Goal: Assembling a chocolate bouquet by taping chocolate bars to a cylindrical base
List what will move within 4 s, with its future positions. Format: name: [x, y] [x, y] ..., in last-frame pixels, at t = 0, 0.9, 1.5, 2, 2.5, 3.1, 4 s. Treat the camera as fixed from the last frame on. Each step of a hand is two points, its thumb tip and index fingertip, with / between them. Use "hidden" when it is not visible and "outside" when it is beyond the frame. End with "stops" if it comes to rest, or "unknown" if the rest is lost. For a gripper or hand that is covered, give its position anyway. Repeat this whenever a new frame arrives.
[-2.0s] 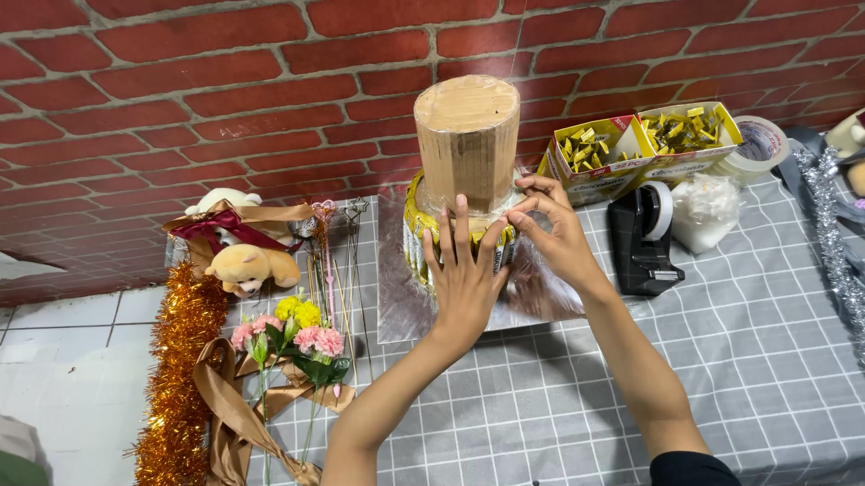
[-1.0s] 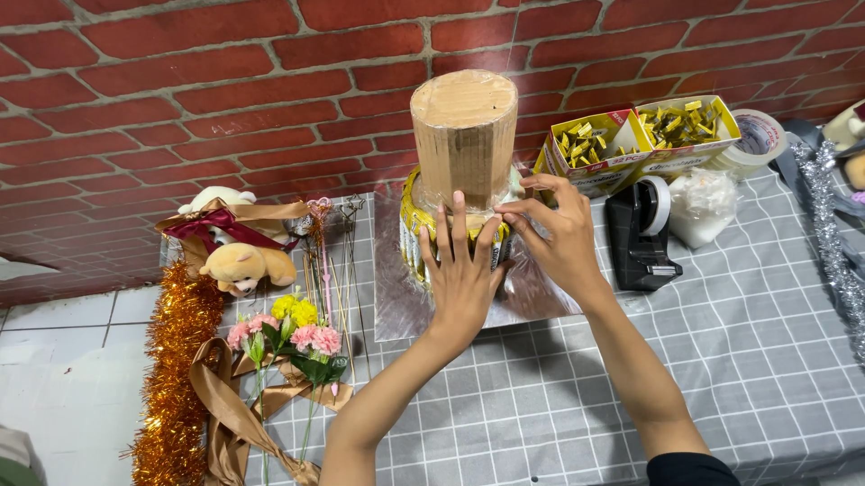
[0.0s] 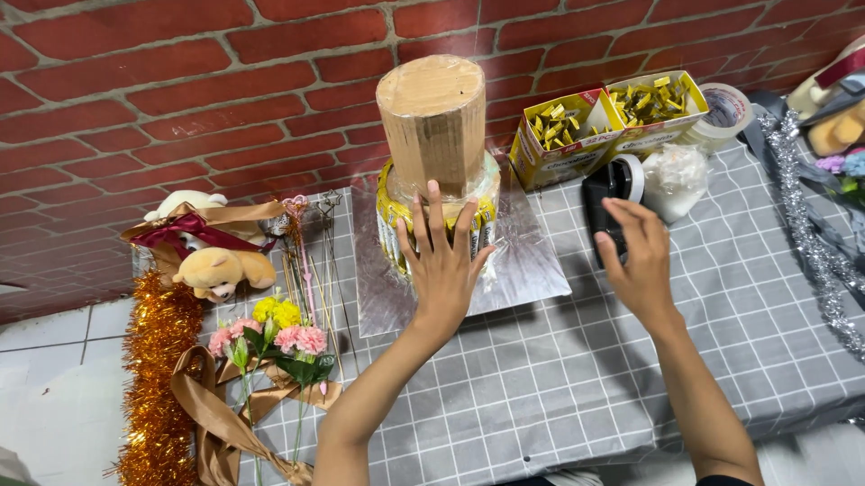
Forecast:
strip of clear tape: hidden [640, 229] [639, 251] [619, 269] [505, 241] [492, 235] hidden
right hand: [600, 234]/[606, 204] [651, 224]/[636, 229] [639, 256]/[638, 264] [640, 250]/[634, 248] [511, 241]/[514, 238] [496, 239]/[509, 230] [495, 233]/[499, 211]

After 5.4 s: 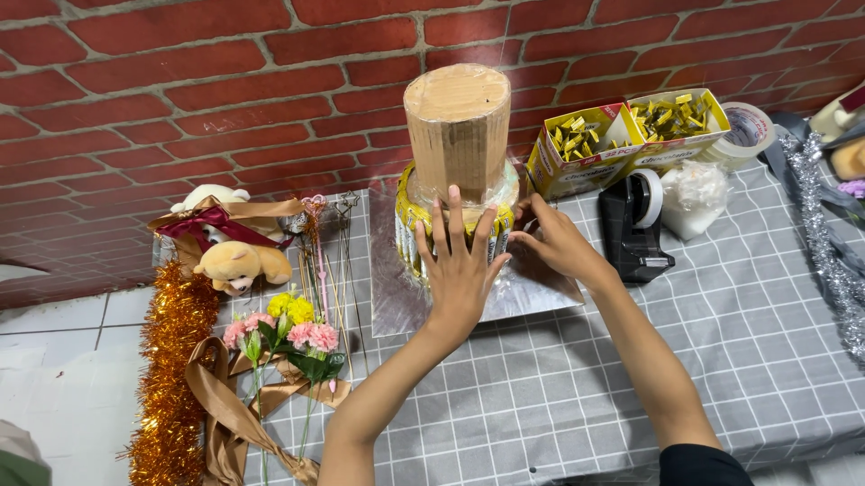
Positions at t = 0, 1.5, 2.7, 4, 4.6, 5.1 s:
two-tier cardboard cylinder on silver board: [458, 192] [463, 196] [422, 231] [462, 187] [461, 198] [462, 201]
left hand: [508, 256]/[494, 208] [491, 250]/[464, 215] [528, 399]/[532, 383] [382, 325]/[406, 326] [389, 333]/[409, 334] [478, 331]/[476, 314]
right hand: [507, 236]/[515, 214] [571, 259]/[546, 252] [530, 294]/[519, 286] [535, 293]/[524, 284] [531, 299]/[518, 284] [556, 243]/[546, 234]

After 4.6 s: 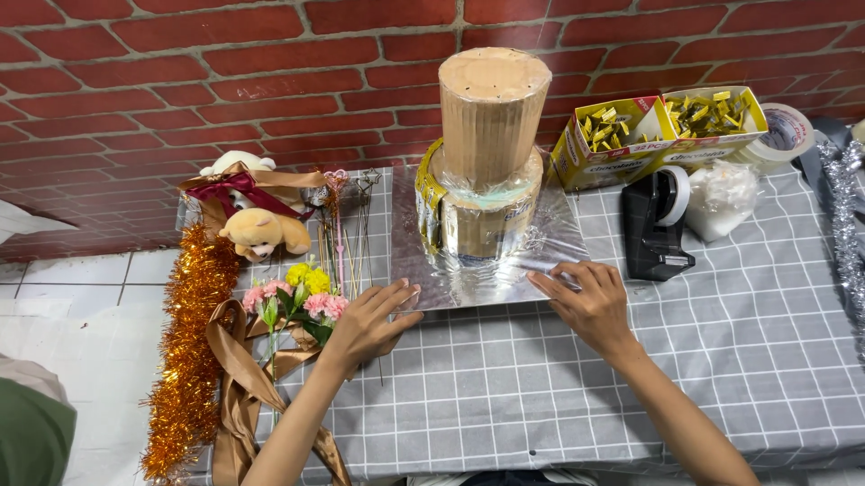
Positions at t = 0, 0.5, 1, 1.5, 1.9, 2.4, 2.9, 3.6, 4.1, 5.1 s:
yellow-wrapped chocolate bar: hidden hidden hidden hidden [620, 141] [626, 138] [503, 231] [445, 233] stops
left hand: [401, 313]/[420, 315] [490, 318]/[489, 301] [536, 306]/[517, 293] [537, 306]/[519, 292] [532, 302]/[517, 293] [523, 313]/[522, 296] [474, 261]/[469, 235] [430, 249]/[424, 235] [422, 241]/[420, 227] [410, 243]/[434, 198]
right hand: [545, 290]/[532, 275] [575, 235]/[566, 226] [638, 134]/[626, 122] [634, 130]/[620, 144] [619, 135]/[614, 154] [662, 131]/[662, 127] [529, 212]/[512, 203] [462, 230]/[435, 213] [458, 221]/[434, 206] [462, 214]/[446, 194]

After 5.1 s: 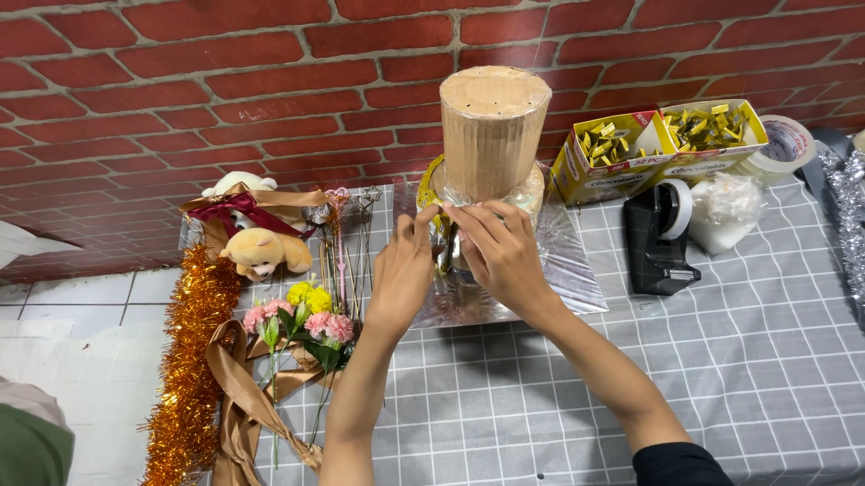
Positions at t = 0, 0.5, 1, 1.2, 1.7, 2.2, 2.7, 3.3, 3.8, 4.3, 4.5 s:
strip of clear tape: hidden hidden hidden hidden hidden [677, 263] [677, 280] [679, 286] [611, 274] [460, 230] [457, 229]
left hand: [411, 259]/[434, 214] [412, 263]/[437, 216] [426, 217]/[447, 217] [430, 220]/[446, 220] [438, 248]/[440, 218] [441, 249]/[443, 216] [440, 249]/[442, 215] [440, 248]/[442, 215] [436, 251]/[439, 218] stops
right hand: [463, 230]/[446, 210] [465, 229]/[453, 219] [470, 231]/[453, 217] [498, 224]/[478, 213] [652, 252]/[645, 243] [680, 266]/[680, 270] [684, 284]/[676, 291] [684, 286]/[688, 293] [627, 280]/[620, 235] [478, 253]/[454, 216] [473, 247]/[450, 214]

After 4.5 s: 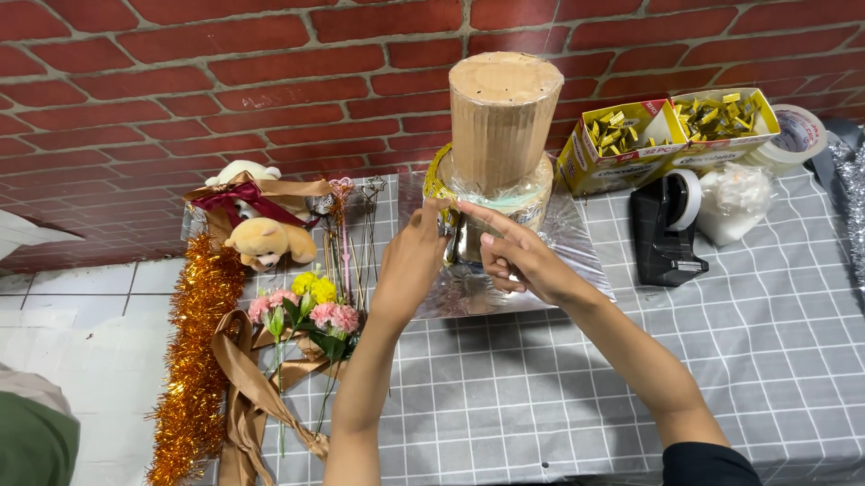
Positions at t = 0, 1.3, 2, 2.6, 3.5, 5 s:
strip of clear tape: [466, 219] [468, 198] [461, 201] [459, 199] [457, 201] hidden
right hand: [483, 237]/[459, 203] [469, 234]/[468, 187] [477, 231]/[467, 203] [469, 207]/[461, 200] [464, 208]/[465, 204] [484, 232]/[467, 209]

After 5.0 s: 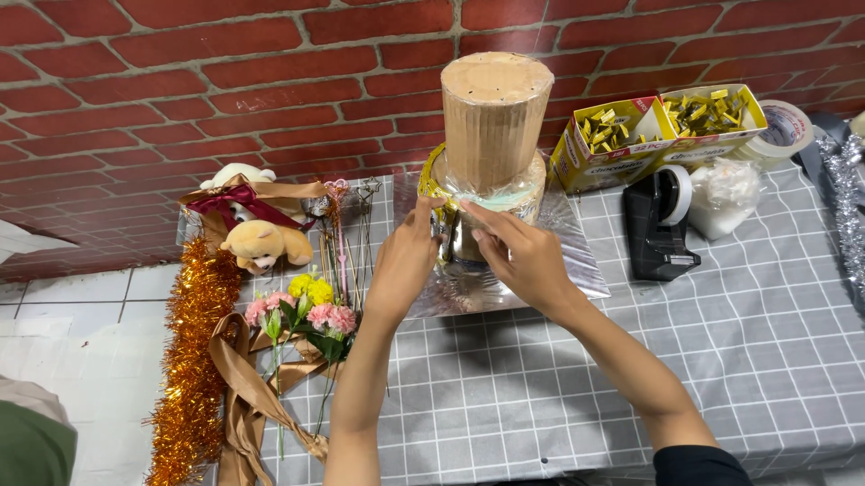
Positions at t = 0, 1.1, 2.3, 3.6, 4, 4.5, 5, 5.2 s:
strip of clear tape: hidden [675, 245] [650, 273] [442, 239] [444, 239] [450, 238] hidden hidden
left hand: [438, 241]/[441, 207] [439, 240]/[437, 205] [437, 241]/[433, 199] [432, 249]/[438, 207] [426, 245]/[437, 206] [421, 248]/[438, 205] stops
right hand: [478, 228]/[461, 206] [688, 241]/[672, 245] [669, 268]/[660, 252] [446, 229]/[440, 210] [457, 238]/[448, 234] [463, 226]/[469, 211] [461, 235]/[464, 216] [463, 232]/[465, 216]

